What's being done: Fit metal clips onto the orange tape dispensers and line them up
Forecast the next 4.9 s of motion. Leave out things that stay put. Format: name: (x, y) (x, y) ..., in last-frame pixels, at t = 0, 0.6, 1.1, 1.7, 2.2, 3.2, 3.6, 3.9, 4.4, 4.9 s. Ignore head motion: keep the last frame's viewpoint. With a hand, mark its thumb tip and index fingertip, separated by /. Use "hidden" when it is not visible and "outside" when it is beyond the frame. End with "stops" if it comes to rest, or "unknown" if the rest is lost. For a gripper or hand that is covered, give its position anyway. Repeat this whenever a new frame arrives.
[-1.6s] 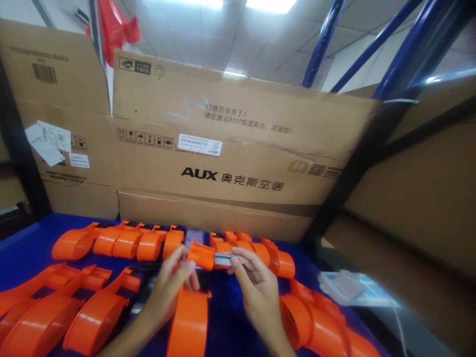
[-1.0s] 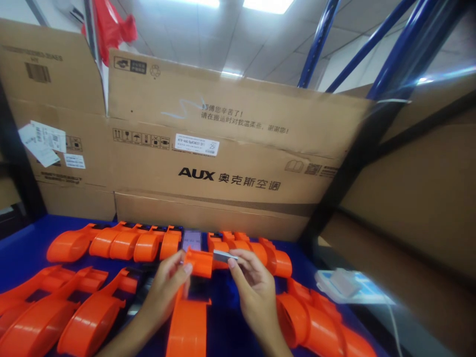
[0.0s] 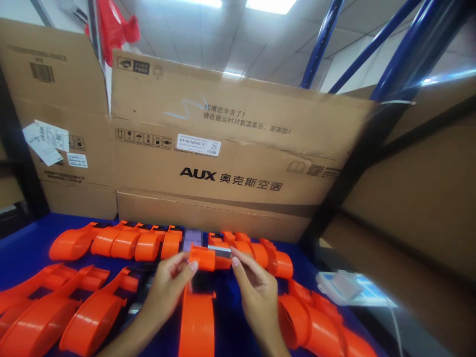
orange tape dispenser: (198, 311) (180, 293) (188, 305) (197, 319) (201, 329) (192, 323) (191, 319) (192, 320) (194, 325) (194, 324)
silver metal blade clip: (219, 251) (191, 233) (197, 241) (204, 252) (206, 259) (200, 250) (198, 249) (199, 249) stops
black plastic roller: hidden (210, 275) (213, 269) (216, 262) (211, 269) (199, 259) (198, 256) (198, 257) (201, 262) (200, 261)
blue plastic side plate: hidden hidden hidden hidden hidden hidden (223, 272) (221, 273) (225, 269) (224, 287)
left hand: (198, 259)/(198, 267) (183, 247)/(179, 266) unknown
right hand: (233, 260)/(231, 249) (212, 274)/(205, 274) (207, 290)/(204, 285) (222, 272)/(219, 255) (217, 280)/(214, 259) (219, 296)/(223, 288) (219, 275)/(218, 278) (220, 272)/(222, 273) (226, 269)/(227, 269) (219, 278)/(221, 283)

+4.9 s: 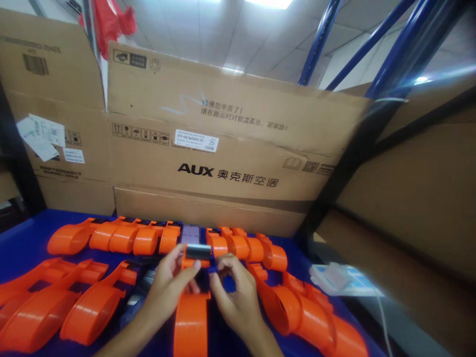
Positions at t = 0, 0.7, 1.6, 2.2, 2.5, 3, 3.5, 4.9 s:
orange tape dispenser: (192, 312) (192, 315) (195, 319) (205, 327) (195, 328) (192, 317) (190, 318) (210, 305)
black plastic roller: (198, 254) (200, 256) (204, 261) hidden hidden hidden hidden hidden
blue plastic side plate: (221, 278) (219, 278) (223, 274) (216, 278) (206, 276) (186, 265) (188, 269) (193, 263)
blue plastic side plate: hidden hidden hidden hidden hidden hidden (219, 275) (217, 261)
left hand: (201, 259)/(196, 247) (203, 263)/(200, 252) (207, 267)/(209, 251) (215, 290)/(214, 251) (211, 278)/(211, 252) (187, 262)/(191, 236) (189, 266)/(196, 243) (193, 261)/(196, 242)
right hand: (216, 269)/(217, 274) (215, 271)/(219, 284) (235, 266)/(229, 247) (221, 265)/(217, 253) (212, 270)/(216, 264) (225, 298)/(218, 289) (230, 281)/(221, 277) (224, 266)/(219, 251)

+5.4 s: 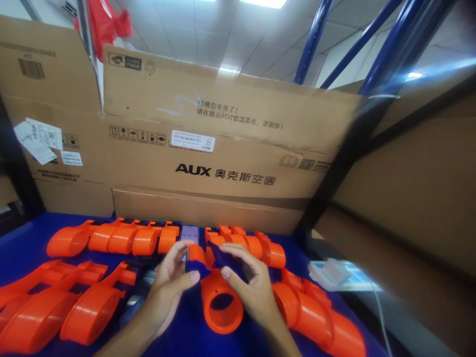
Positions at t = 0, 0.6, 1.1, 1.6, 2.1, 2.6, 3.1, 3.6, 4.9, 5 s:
orange tape dispenser: (217, 293) (215, 287) (211, 279) (197, 258) (193, 259) (194, 261) (221, 281) (219, 274) (131, 288) (126, 293)
orange tape dispenser: (43, 312) (43, 312) (43, 312) (43, 312) (43, 312) (43, 312) (43, 312) (43, 312) (34, 301) (32, 299)
orange tape dispenser: (95, 307) (95, 307) (95, 307) (95, 307) (95, 307) (95, 307) (95, 307) (95, 307) (80, 305) (78, 302)
blue plastic side plate: (224, 259) (221, 261) (218, 261) hidden hidden hidden (242, 254) (241, 242) hidden hidden
left hand: (198, 270)/(192, 242) (199, 266)/(190, 240) (196, 265)/(188, 236) (202, 278)/(192, 241) (197, 269)/(188, 248) (204, 279)/(193, 239) (211, 322)/(205, 254) (212, 311)/(205, 249) (70, 334)/(94, 282) (71, 329)/(92, 280)
right hand: (223, 264)/(221, 248) (217, 268)/(216, 250) (215, 270)/(219, 242) (209, 280)/(212, 249) (207, 280)/(210, 251) (211, 283)/(219, 245) unknown

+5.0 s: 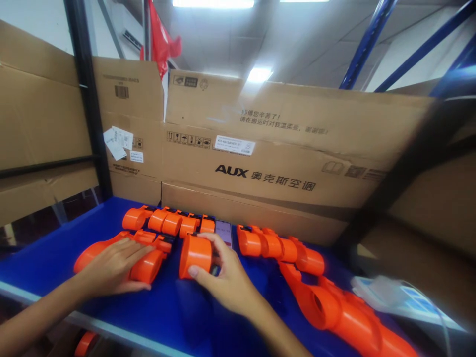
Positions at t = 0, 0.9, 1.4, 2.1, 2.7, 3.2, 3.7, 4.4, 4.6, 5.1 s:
orange tape dispenser: (197, 257) (167, 265) (156, 269) stops
orange tape dispenser: (125, 253) (125, 234) (162, 233) (239, 256) (209, 240) (210, 246) (213, 251) (224, 274) (224, 276) (225, 279)
orange tape dispenser: (150, 263) (141, 257) stops
left hand: (143, 282)/(155, 250) (153, 236)/(158, 224) (176, 247)/(186, 235) (243, 249)/(239, 221) (209, 218)/(208, 221) (211, 222)/(210, 226) (216, 228)/(214, 231) (227, 242)/(223, 230) stops
right hand: (193, 268)/(197, 237) (156, 286)/(168, 253) (186, 266)/(183, 257) (247, 224)/(242, 223) (228, 245)/(222, 244) (226, 272)/(216, 270) (232, 274)/(231, 277) (261, 239)/(260, 231) (261, 240)/(261, 232) (255, 242)/(253, 237)

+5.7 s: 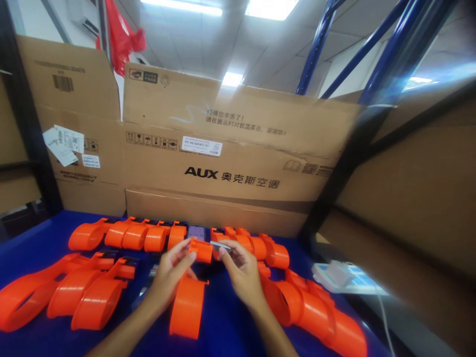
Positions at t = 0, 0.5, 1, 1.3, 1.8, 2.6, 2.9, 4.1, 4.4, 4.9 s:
orange tape dispenser: (189, 297) (193, 297) (195, 295) (194, 298) (184, 288) (184, 290) (194, 308) (171, 280) (173, 283) (177, 288)
silver metal blade clip: (221, 245) (214, 243) (212, 241) (204, 241) (194, 235) (194, 236) (205, 246) (180, 228) (181, 229) (186, 232)
black plastic roller: hidden hidden hidden hidden (213, 262) (225, 260) (214, 255) (179, 234) (181, 235) (185, 238)
left hand: (196, 250)/(194, 236) (196, 251)/(192, 236) (195, 250)/(190, 234) (197, 252)/(192, 236) (191, 247)/(189, 235) (191, 247)/(187, 236) (200, 260)/(197, 241) (177, 240)/(172, 245) (180, 242)/(179, 241) (186, 243)/(183, 239)
right hand: (220, 248)/(218, 242) (224, 245)/(223, 241) (224, 246)/(223, 243) (217, 252)/(214, 248) (218, 265)/(209, 262) (219, 261)/(216, 256) (219, 262)/(216, 246) (224, 267)/(224, 270) (239, 270)/(240, 273) (234, 275)/(229, 266)

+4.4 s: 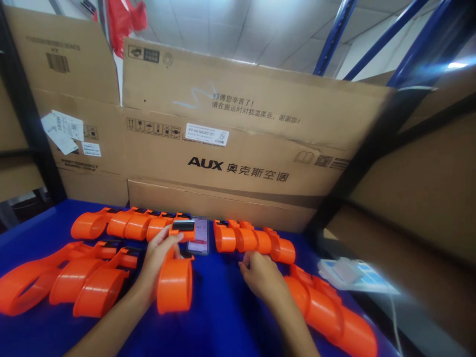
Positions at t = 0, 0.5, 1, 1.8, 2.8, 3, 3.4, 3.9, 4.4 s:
orange tape dispenser: (175, 275) (179, 281) (183, 286) (190, 294) (194, 296) (194, 297) (196, 296) (198, 296) (195, 301)
silver metal blade clip: (184, 221) (188, 224) (194, 229) (199, 234) (200, 236) (200, 236) (199, 235) (200, 235) hidden
black plastic roller: (184, 227) (188, 230) (193, 235) (198, 241) (200, 243) stops
blue plastic side plate: hidden hidden (224, 270) (228, 246) (214, 248) (213, 249) (214, 248) (214, 248) (225, 243)
left hand: (182, 234)/(181, 233) (188, 236)/(185, 231) (193, 240)/(190, 230) (199, 246)/(195, 233) (202, 248)/(199, 237) (201, 249)/(199, 237) (201, 247)/(199, 237) (202, 247)/(199, 235) (205, 251)/(200, 232)
right hand: (243, 263)/(244, 266) (237, 268)/(233, 259) (221, 274)/(225, 263) (219, 250)/(217, 254) (215, 259)/(214, 232) (216, 259)/(215, 234) (217, 259)/(216, 234) (218, 259)/(217, 234) (225, 252)/(222, 231)

